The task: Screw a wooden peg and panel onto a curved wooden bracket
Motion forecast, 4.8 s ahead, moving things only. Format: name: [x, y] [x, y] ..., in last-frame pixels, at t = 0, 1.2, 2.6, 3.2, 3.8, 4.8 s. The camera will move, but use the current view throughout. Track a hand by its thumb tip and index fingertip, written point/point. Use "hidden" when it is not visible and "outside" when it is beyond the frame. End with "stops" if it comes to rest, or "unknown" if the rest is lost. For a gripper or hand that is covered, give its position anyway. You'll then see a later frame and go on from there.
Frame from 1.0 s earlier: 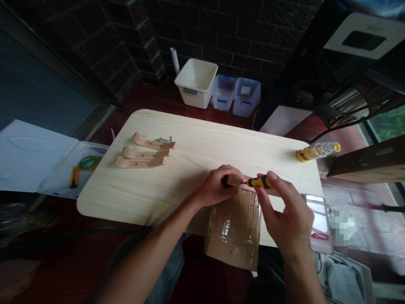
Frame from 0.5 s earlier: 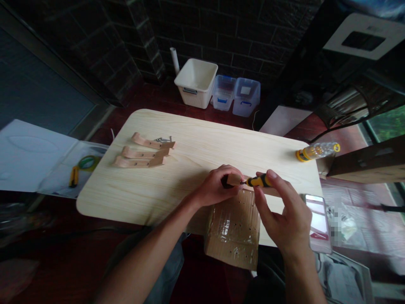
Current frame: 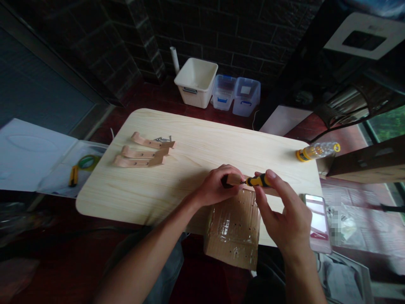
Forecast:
right hand: [260, 191]/[269, 172] [260, 191]/[270, 172] [258, 191]/[260, 179] stops

